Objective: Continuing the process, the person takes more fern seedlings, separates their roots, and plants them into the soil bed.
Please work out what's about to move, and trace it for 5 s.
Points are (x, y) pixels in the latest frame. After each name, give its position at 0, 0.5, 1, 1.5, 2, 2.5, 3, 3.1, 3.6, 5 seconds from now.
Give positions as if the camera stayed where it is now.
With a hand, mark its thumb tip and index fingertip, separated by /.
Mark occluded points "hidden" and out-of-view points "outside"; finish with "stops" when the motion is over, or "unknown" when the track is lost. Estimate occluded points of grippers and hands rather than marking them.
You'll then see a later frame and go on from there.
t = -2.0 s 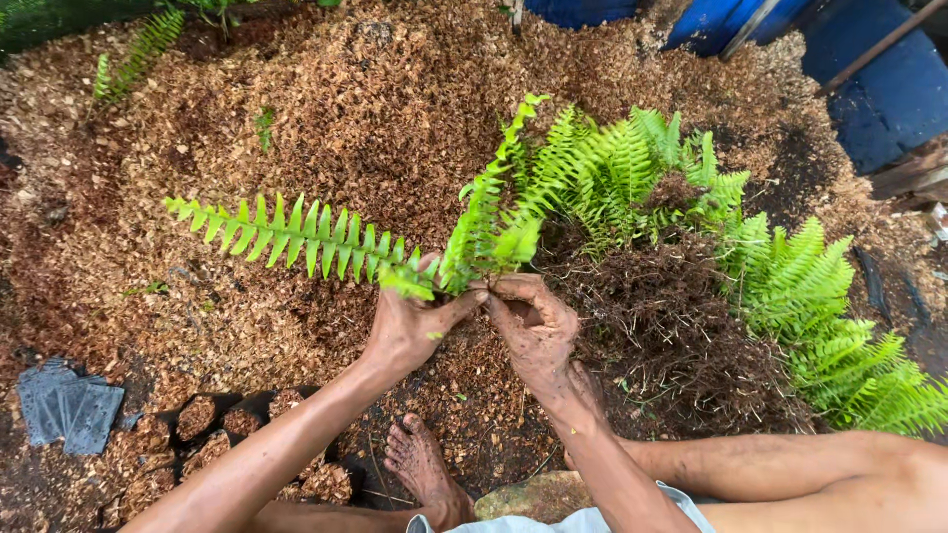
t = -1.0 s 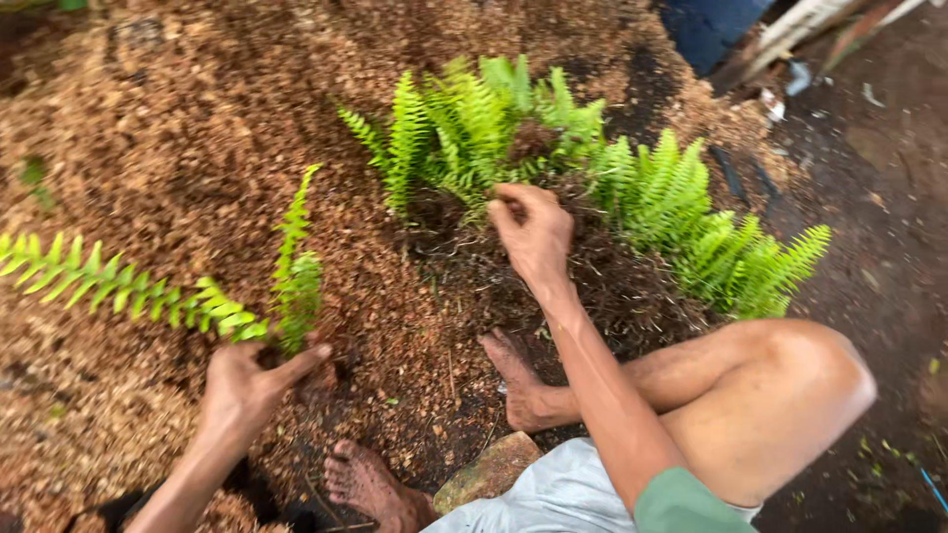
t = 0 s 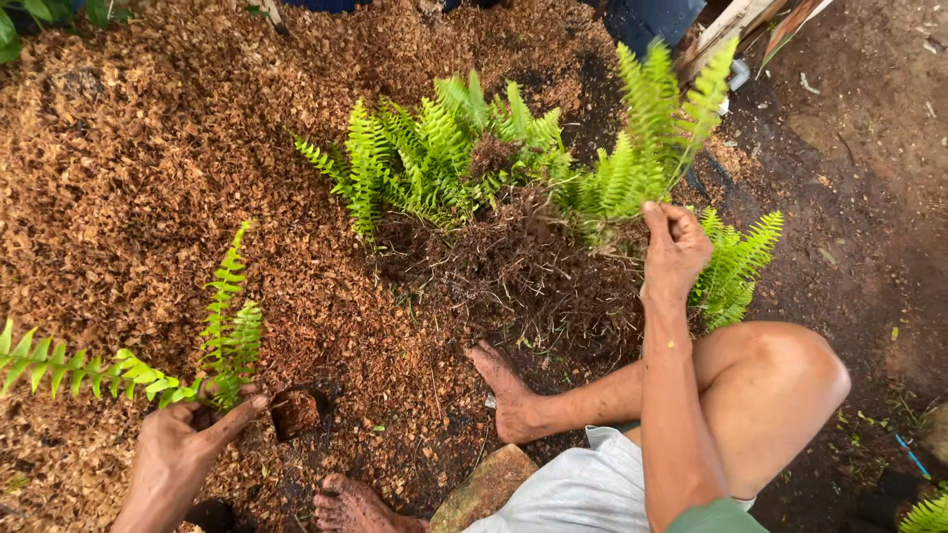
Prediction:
green fern seedling bunch: (193, 367) (199, 359) (363, 191) (319, 209) (242, 292) (271, 269) (178, 298) (187, 297) (152, 339) (66, 438)
broad-frond fern seedling: (664, 126) (509, 135) (520, 107) hidden hidden hidden hidden hidden hidden hidden
left hand: (256, 410)/(241, 400) (288, 414)/(269, 421) (421, 264)/(390, 255) (414, 282)/(396, 297) (365, 312)/(336, 295) (339, 315)/(323, 301) (313, 324)/(306, 338) (322, 321)/(295, 317) (255, 328)/(250, 321) (235, 409)/(179, 399)
right hand: (648, 214)/(649, 214) (481, 246)/(504, 238) (506, 238)/(524, 231) (412, 281)/(405, 288) (369, 299)/(364, 297) (352, 329)/(350, 325) (426, 206)/(413, 191) (342, 308)/(349, 282) (312, 350)/(321, 350) (178, 364)/(141, 362)

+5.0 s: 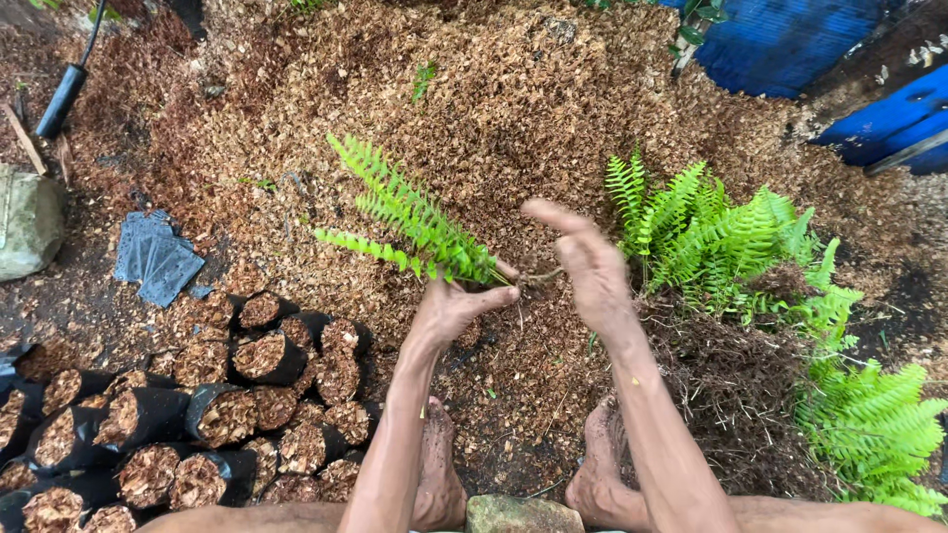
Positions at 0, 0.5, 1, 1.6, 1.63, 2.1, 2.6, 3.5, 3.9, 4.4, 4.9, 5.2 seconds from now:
green fern seedling bunch: (422, 230) (418, 233) (436, 271) (450, 288) (451, 287) (448, 243) (415, 294) (402, 268) (427, 306) (459, 309) (517, 345) (507, 372)
left hand: (525, 300)/(468, 261) (513, 299)/(484, 271) (515, 312)/(502, 294) (500, 292)/(504, 278) (497, 296)/(500, 281) (479, 318)/(469, 276) (472, 322)/(474, 313) (472, 314)/(462, 301) (468, 329)/(452, 310) (462, 340)/(460, 330) (463, 352)/(478, 338) (461, 356)/(476, 344)
right hand: (562, 247)/(530, 227) (509, 287)/(511, 262) (645, 228)/(606, 216) (510, 299)/(500, 297) (507, 300)/(500, 297) (502, 310)/(489, 304) (507, 303)/(498, 296) (479, 324)/(481, 307) (471, 338)/(473, 332) (473, 329)/(478, 330) (511, 294)/(494, 271) (478, 318)/(466, 305)

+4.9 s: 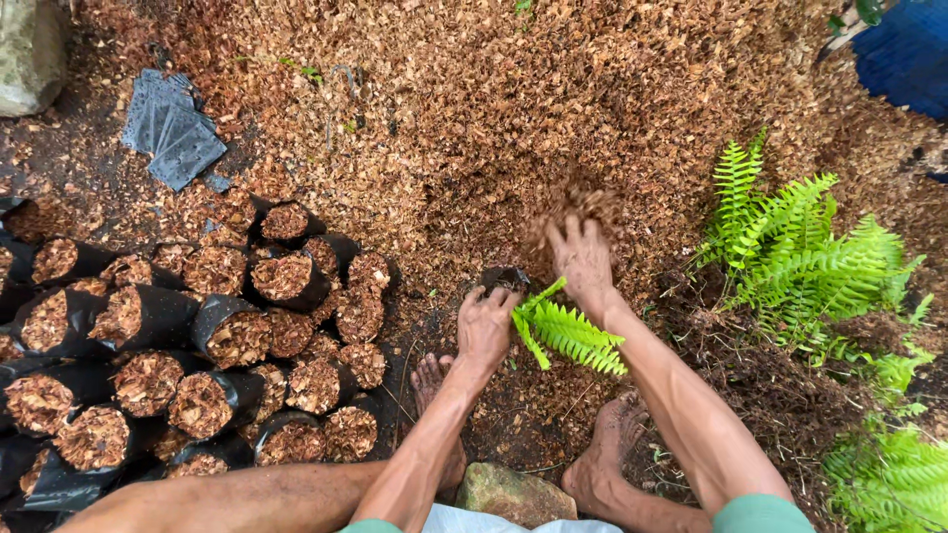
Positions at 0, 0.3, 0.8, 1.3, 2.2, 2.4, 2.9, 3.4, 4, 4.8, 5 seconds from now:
green fern seedling bunch: (560, 329) (541, 354) (524, 362) (533, 359) (541, 345) (554, 288) (521, 213) (549, 249) (549, 362) (537, 367) (537, 369)
black polybag with mulch: (504, 284) (498, 285) (501, 291) (499, 291) (498, 289) (509, 298) (503, 295) (515, 307) (502, 302) stops
left hand: (498, 321)/(518, 310) (495, 324)/(514, 315) (489, 327)/(509, 318) (487, 326)/(506, 323) (496, 314)/(505, 318) (499, 297)/(504, 312) (494, 283)/(497, 275) (502, 298)/(505, 294) (507, 333)/(516, 327) (503, 326)/(509, 321) (504, 326)/(509, 324)
right hand: (568, 272)/(555, 242) (530, 293)/(520, 274) (525, 297)/(521, 280) (507, 277)/(496, 258) (506, 280)/(508, 266) (532, 313)/(533, 281) (506, 312)/(513, 293) (503, 317)/(513, 309) (536, 313)/(539, 290) (540, 296)/(516, 267) (518, 314)/(497, 278)

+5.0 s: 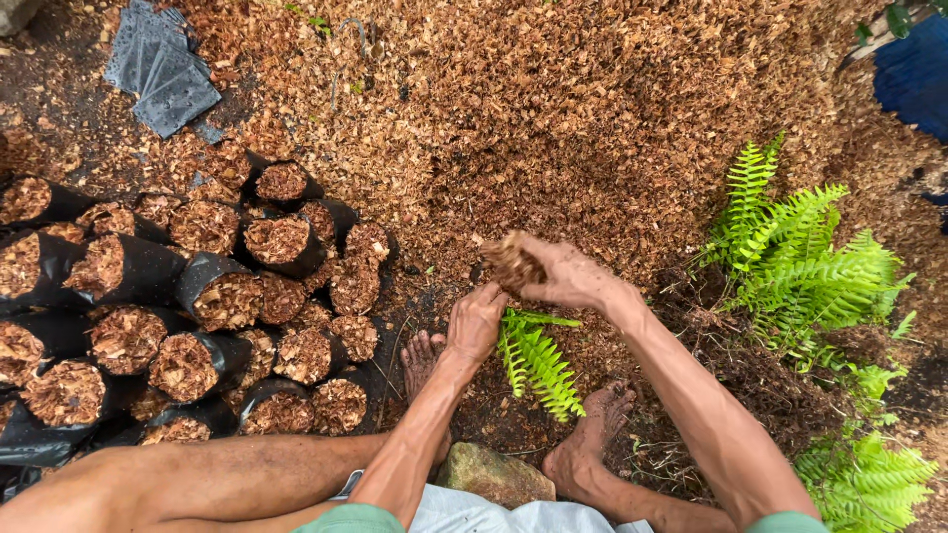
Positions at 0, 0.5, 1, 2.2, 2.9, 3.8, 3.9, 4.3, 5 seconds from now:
green fern seedling bunch: (533, 352) (533, 351) (503, 244) (526, 270) (511, 280) (506, 259) (524, 285) (506, 278) (486, 294)
black polybag with mulch: (501, 284) (497, 282) (499, 293) (495, 310) (489, 283) (501, 305) stops
left hand: (503, 308)/(508, 306) (501, 306)/(506, 307) (492, 283)/(493, 285) (485, 294)/(488, 321) (480, 286)/(473, 291) (480, 305)/(484, 313) (490, 289)/(493, 286) (500, 301)/(488, 283) (477, 296)/(478, 286)
right hand: (523, 296)/(503, 258) (512, 278)/(493, 292) (530, 302)/(529, 288) (488, 307)/(510, 298) (489, 265)/(489, 244) (510, 275)/(507, 262) (500, 280)/(499, 266) (513, 299)/(503, 275) (497, 283)/(497, 279)

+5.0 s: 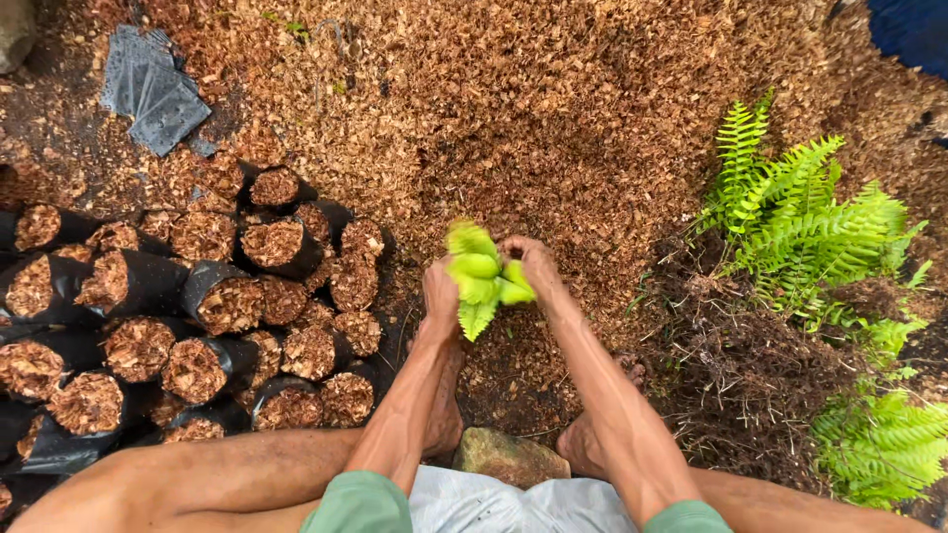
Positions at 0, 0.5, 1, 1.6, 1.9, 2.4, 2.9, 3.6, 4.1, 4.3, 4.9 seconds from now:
green fern seedling bunch: (480, 277) (494, 286) (506, 295) (465, 235) (465, 243) (458, 238) (451, 254) (425, 150) outside outside outside
black polybag with mulch: (496, 286) (491, 286) (497, 294) (486, 293) (485, 290) (486, 292) (484, 289) (430, 212) outside outside outside
left hand: (472, 279)/(472, 270) (481, 273)/(482, 262) (486, 296)/(495, 269) (485, 286)/(468, 275) (486, 297)/(460, 274) (486, 284)/(464, 265) (489, 299)/(472, 292) (444, 207)/(436, 180) outside outside outside
right hand: (488, 264)/(489, 260) (485, 269)/(491, 267) (529, 293)/(526, 259) (496, 301)/(502, 278) (539, 304)/(558, 280) (496, 314)/(511, 274) (503, 290)/(500, 263) (496, 247)/(489, 215) unknown

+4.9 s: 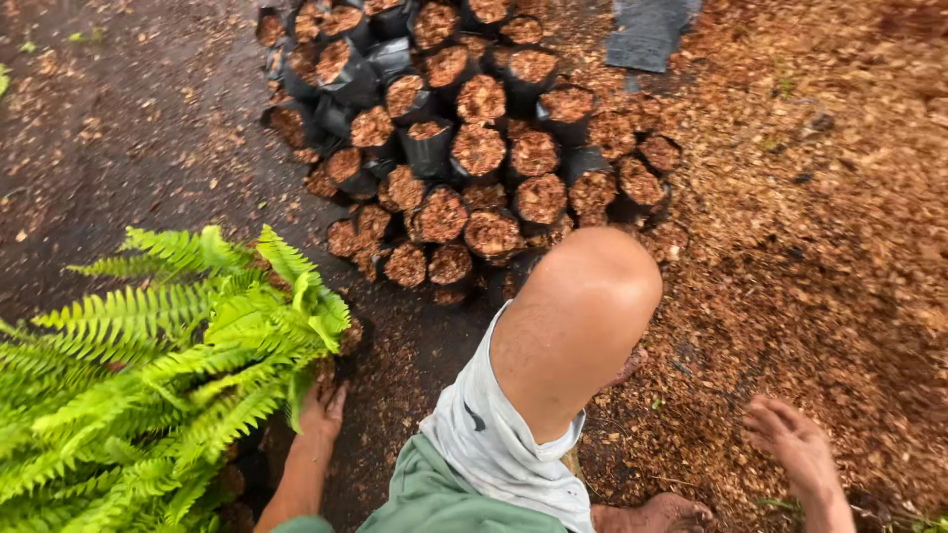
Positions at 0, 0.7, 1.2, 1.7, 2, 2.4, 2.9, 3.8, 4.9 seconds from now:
black polybag with mulch: (342, 238) (342, 238) (357, 246) (477, 152) (839, 302) (792, 341) (774, 368) (793, 378) hidden
left hand: (316, 379)/(323, 375) (377, 281)/(386, 295) (350, 271)/(355, 269) (402, 234)/(443, 187) (747, 305)/(756, 298) (738, 342)/(735, 341) (745, 363)/(748, 349) (744, 361)/(760, 357) outside/(925, 526)
right hand: (760, 419)/(755, 404) (726, 435)/(730, 422) (707, 429)/(713, 421) (681, 407)/(715, 396) (731, 352)/(793, 330) (827, 381)/(820, 359) (760, 376)/(769, 378) (796, 401)/(816, 399) outside

